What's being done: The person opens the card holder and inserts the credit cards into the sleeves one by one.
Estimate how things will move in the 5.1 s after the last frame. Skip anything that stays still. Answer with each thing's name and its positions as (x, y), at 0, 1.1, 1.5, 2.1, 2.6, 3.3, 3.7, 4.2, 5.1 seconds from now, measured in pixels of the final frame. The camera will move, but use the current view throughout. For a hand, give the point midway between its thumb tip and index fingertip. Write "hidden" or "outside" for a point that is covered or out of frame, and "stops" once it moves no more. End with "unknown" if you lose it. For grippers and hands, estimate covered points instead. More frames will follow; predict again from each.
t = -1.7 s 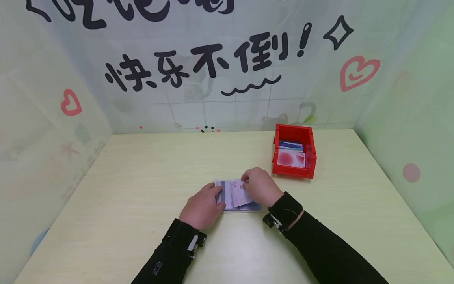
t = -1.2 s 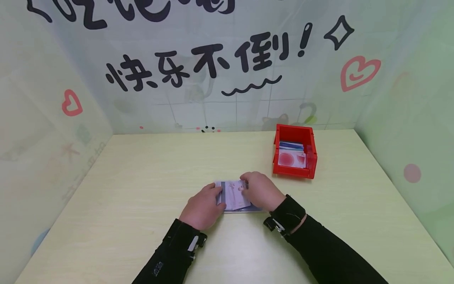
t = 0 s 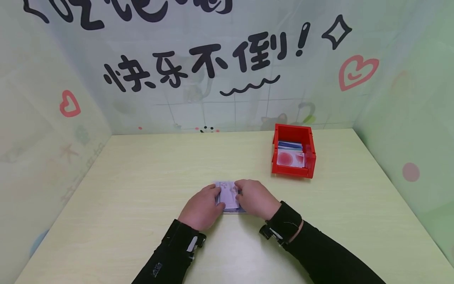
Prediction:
right hand: (231, 189) (238, 181) (270, 158) (284, 156) (286, 159) (286, 159) (287, 159) (286, 155) (287, 151)

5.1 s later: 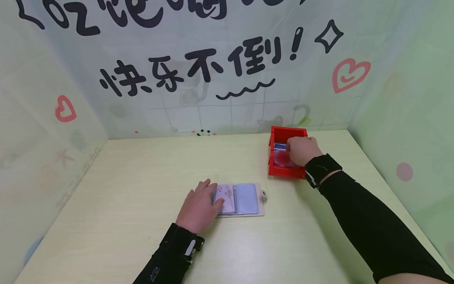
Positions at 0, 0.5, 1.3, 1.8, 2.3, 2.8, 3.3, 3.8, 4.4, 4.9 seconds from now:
white card with red circles: (284, 158) (287, 152) (268, 158) (244, 177) (236, 184) (226, 188) (226, 195) (229, 195) (231, 196) (233, 196)
right hand: (283, 153) (285, 150) (269, 154) (246, 172) (240, 179) (247, 181) (248, 189) stops

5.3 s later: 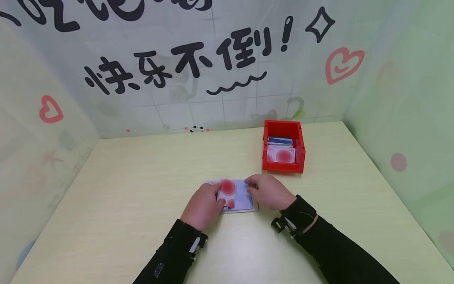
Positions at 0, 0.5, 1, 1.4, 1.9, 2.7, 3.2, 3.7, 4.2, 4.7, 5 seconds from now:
white card with red circles: (227, 194) (230, 194) (236, 194) (239, 194) (241, 195) (242, 195) (240, 195) (240, 195) (241, 197) (235, 197) (228, 195)
left hand: (222, 190) (223, 195) (227, 197) (230, 196) (233, 197) (234, 199) (220, 192) (214, 197) stops
right hand: (242, 187) (243, 186) (243, 184) (243, 182) (244, 181) (242, 182) (238, 191) (239, 193) (235, 186) (226, 178) (222, 180)

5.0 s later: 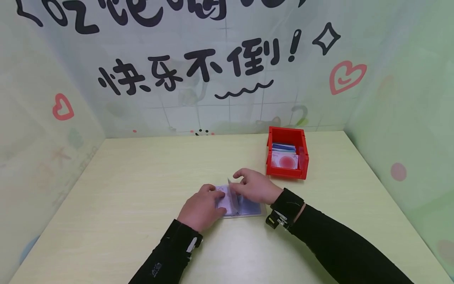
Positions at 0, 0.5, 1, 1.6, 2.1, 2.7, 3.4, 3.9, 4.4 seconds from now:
white card with red circles: (285, 161) (285, 161) (285, 161) (285, 161) (285, 161) (285, 161) (277, 159) stops
left hand: (222, 200) (218, 199) (214, 193) (217, 193) stops
right hand: (228, 182) (228, 187) (228, 189) (243, 170) (276, 154) (276, 158) stops

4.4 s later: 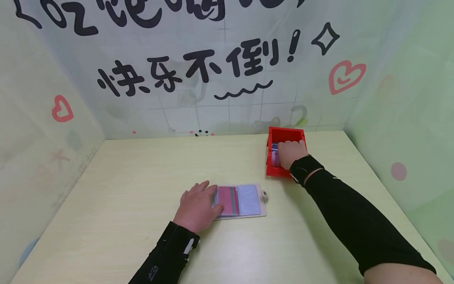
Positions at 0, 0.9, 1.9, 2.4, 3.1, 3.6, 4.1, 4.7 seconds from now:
white card with red circles: (277, 158) (284, 148) (245, 194) (245, 197) (242, 197) (234, 199) (228, 199) (225, 200)
right hand: (278, 158) (282, 145) (245, 185) (244, 188) (240, 190) (234, 195) (230, 196) (228, 197)

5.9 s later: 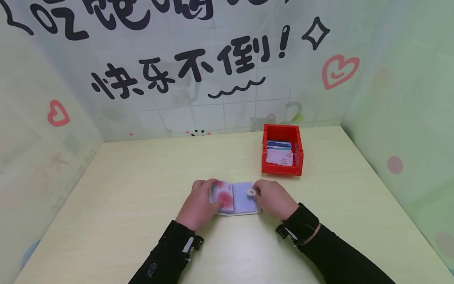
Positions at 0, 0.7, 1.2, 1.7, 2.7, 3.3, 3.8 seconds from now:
left hand: (218, 190) (230, 183) (240, 190) stops
right hand: (248, 193) (247, 193) (248, 190) (244, 193) (240, 195) (240, 198) (240, 200)

